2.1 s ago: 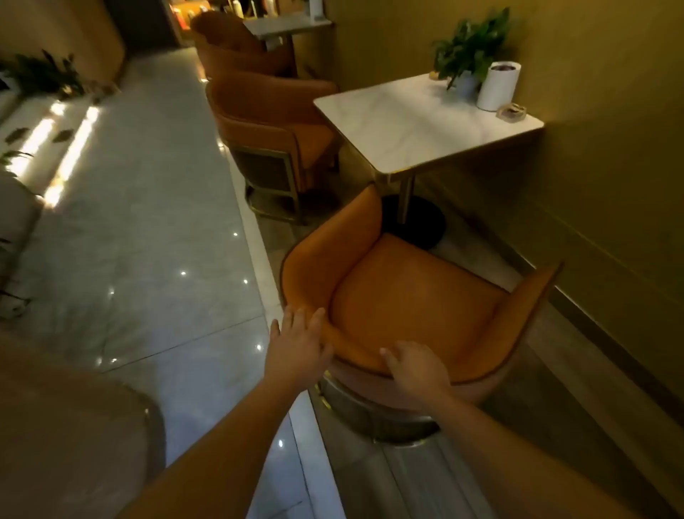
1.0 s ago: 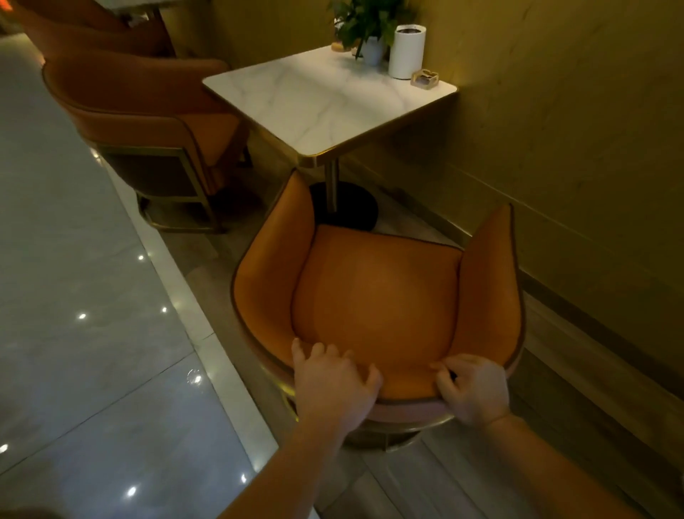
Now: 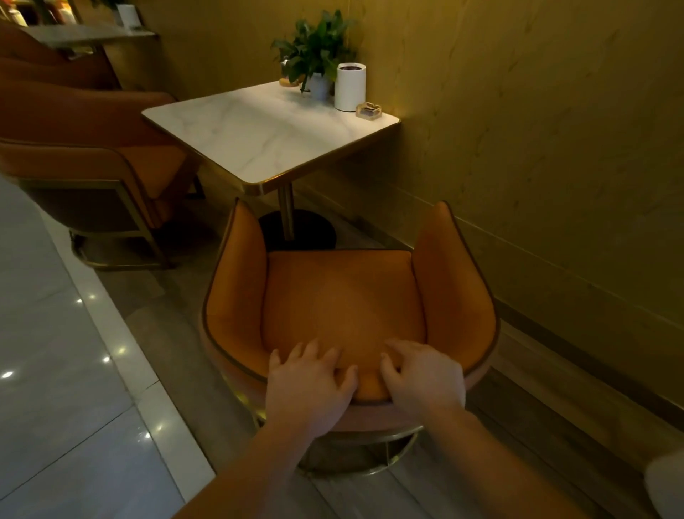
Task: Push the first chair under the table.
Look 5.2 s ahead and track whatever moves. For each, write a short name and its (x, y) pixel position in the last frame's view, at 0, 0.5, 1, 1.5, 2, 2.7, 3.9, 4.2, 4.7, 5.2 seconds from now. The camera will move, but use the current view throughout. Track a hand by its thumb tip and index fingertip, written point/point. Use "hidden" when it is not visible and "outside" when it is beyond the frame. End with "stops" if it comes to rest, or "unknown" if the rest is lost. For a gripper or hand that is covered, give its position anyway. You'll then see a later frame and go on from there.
orange leather armchair: (347, 326) (360, 300) (370, 283) (374, 285) (376, 271) (374, 261) (245, 228) stops
left hand: (354, 361)/(339, 347) (411, 321)/(388, 342) (390, 286)/(377, 311) (395, 284)/(381, 303) (435, 258)/(418, 279) (440, 235)/(427, 252) (258, 182)/(255, 187) (183, 165)/(177, 159) (65, 130)/(60, 127) outside
right hand: (382, 346)/(388, 342) (431, 303)/(430, 314) (452, 265)/(446, 268) (441, 264)/(441, 276) (468, 236)/(464, 246) (463, 219)/(458, 225) (310, 170)/(321, 169) (235, 147)/(248, 152) (110, 125)/(127, 127) outside/(10, 108)

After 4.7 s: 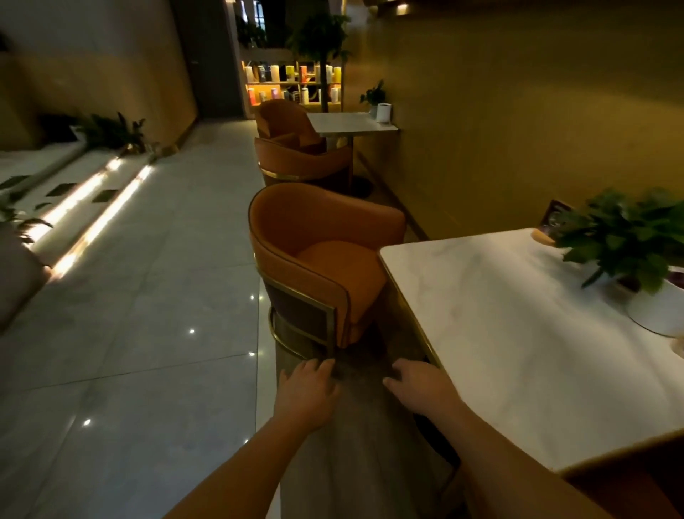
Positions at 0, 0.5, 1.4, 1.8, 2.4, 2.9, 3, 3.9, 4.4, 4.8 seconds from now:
orange leather armchair: (324, 262) (324, 262) (324, 262) (322, 250) (327, 251) (347, 248) (353, 247) (397, 245) (404, 247) (437, 293)
left hand: (337, 378)/(331, 355) (255, 269)/(257, 259) (260, 206)/(266, 207) (263, 213)/(268, 220) (266, 216)/(273, 218) (296, 206)/(307, 209) (305, 204)/(315, 207) (358, 196)/(368, 200) (365, 198)/(375, 201) (359, 188)/(370, 190)
right hand: (381, 376)/(392, 362) (288, 278)/(293, 282) (276, 227)/(281, 235) (267, 224)/(267, 238) (274, 235)/(276, 243) (303, 225)/(307, 233) (310, 222)/(314, 232) (360, 213)/(357, 221) (365, 213)/(365, 222) (366, 208)/(368, 215)

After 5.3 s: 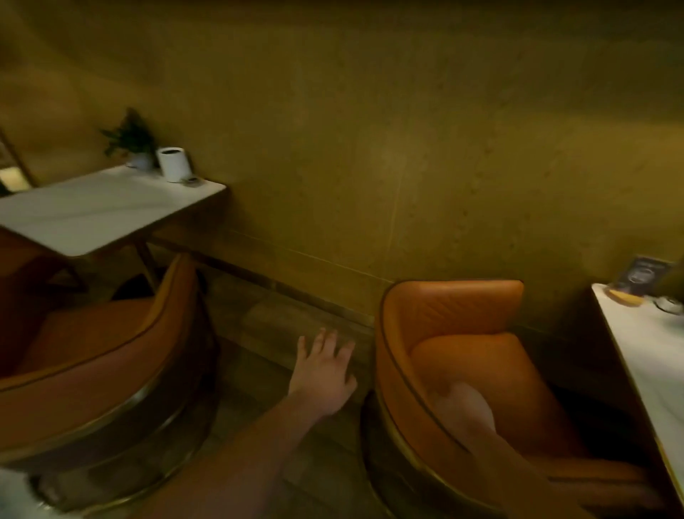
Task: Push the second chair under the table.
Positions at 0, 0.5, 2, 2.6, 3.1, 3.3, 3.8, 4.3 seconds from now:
orange leather armchair: (102, 375) (102, 375) (102, 375) (90, 364) (117, 348) (128, 343) (164, 320) (186, 306)
left hand: (351, 370)/(348, 335) (208, 401)/(196, 359) outside outside outside (16, 340)/(24, 347) (94, 302)/(98, 309) (146, 276)/(144, 286)
right hand: (429, 386)/(433, 380) (290, 363)/(300, 338) outside/(19, 349) outside/(0, 378) (62, 339)/(70, 345) (87, 327)/(92, 334) (149, 292)/(154, 300) (187, 268)/(193, 275)

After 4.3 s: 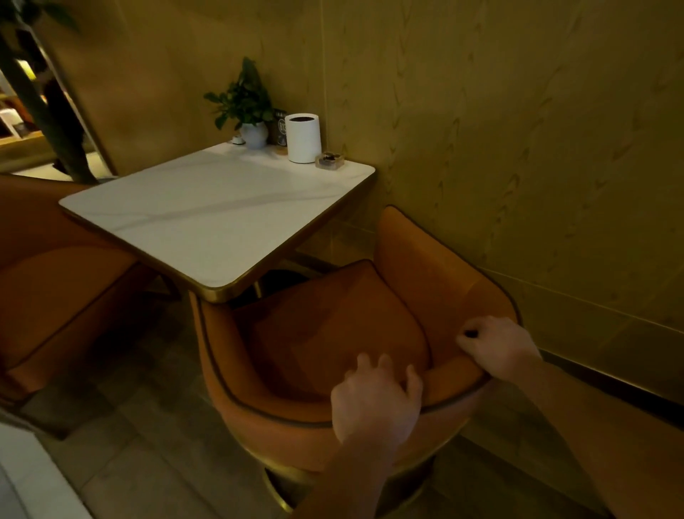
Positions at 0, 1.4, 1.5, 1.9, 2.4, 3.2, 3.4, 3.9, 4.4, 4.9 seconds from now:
orange leather armchair: (347, 353) (355, 333) (357, 333) (347, 336) stops
left hand: (413, 366)/(390, 378) (427, 338)/(416, 329) (428, 335)/(414, 325) (382, 326)/(361, 299) (147, 440)/(137, 351) outside outside outside outside outside
right hand: (453, 333)/(456, 346) (470, 291)/(466, 299) (466, 294)/(465, 302) (431, 278)/(428, 276) (293, 336)/(294, 301) outside outside outside outside outside

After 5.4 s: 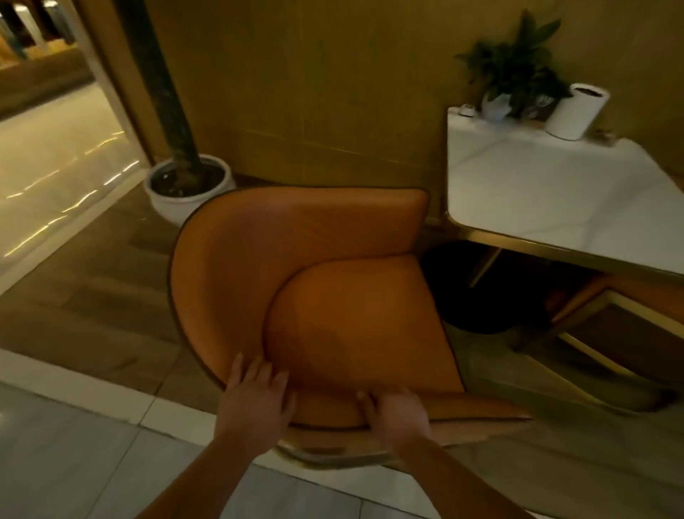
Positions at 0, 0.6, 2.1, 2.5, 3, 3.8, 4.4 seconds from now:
orange leather armchair: (331, 316) (323, 316) (336, 223) (340, 211) (342, 204) (343, 200) (341, 199)
left hand: (295, 394)/(282, 387) (306, 378)/(290, 372) (314, 205)/(306, 204) (316, 188)/(312, 185) (317, 183)/(308, 187) (316, 189)/(311, 194) (312, 132)/(322, 127)
right hand: (360, 389)/(365, 403) (363, 387)/(377, 409) (346, 221)/(355, 240) (345, 205)/(352, 224) (348, 200)/(353, 215) (351, 205)/(352, 214) (343, 147)/(353, 148)

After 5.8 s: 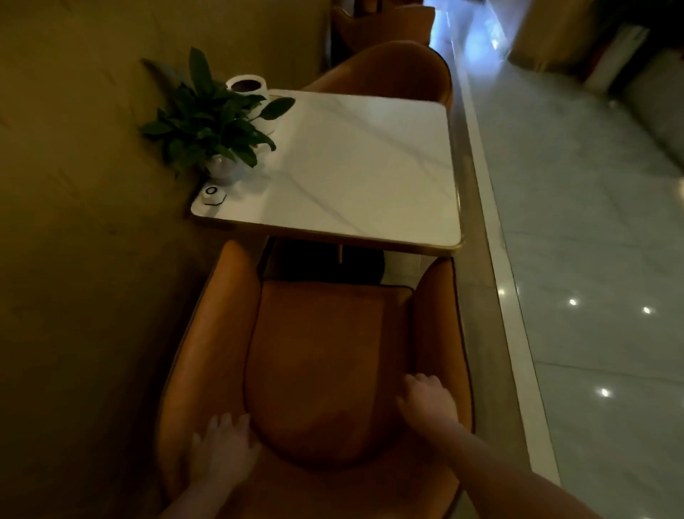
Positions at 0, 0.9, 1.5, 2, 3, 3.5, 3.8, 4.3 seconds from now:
orange leather armchair: (321, 385) (326, 383) (298, 381) (295, 376) (288, 354) (288, 360) (288, 360) (278, 375)
left hand: (259, 436)/(247, 411) (226, 430)/(220, 417) (196, 403)/(196, 394) (202, 392)/(194, 351) (180, 349)/(189, 317) (203, 353)/(204, 325) (226, 421)/(230, 399) (219, 467)/(216, 461)
right hand: (398, 394)/(401, 380) (377, 463)/(385, 453) (337, 453)/(346, 453) (394, 376)/(410, 340) (394, 339)/(409, 303) (352, 366)/(362, 337) (274, 450)/(289, 430) (245, 486)/(278, 482)

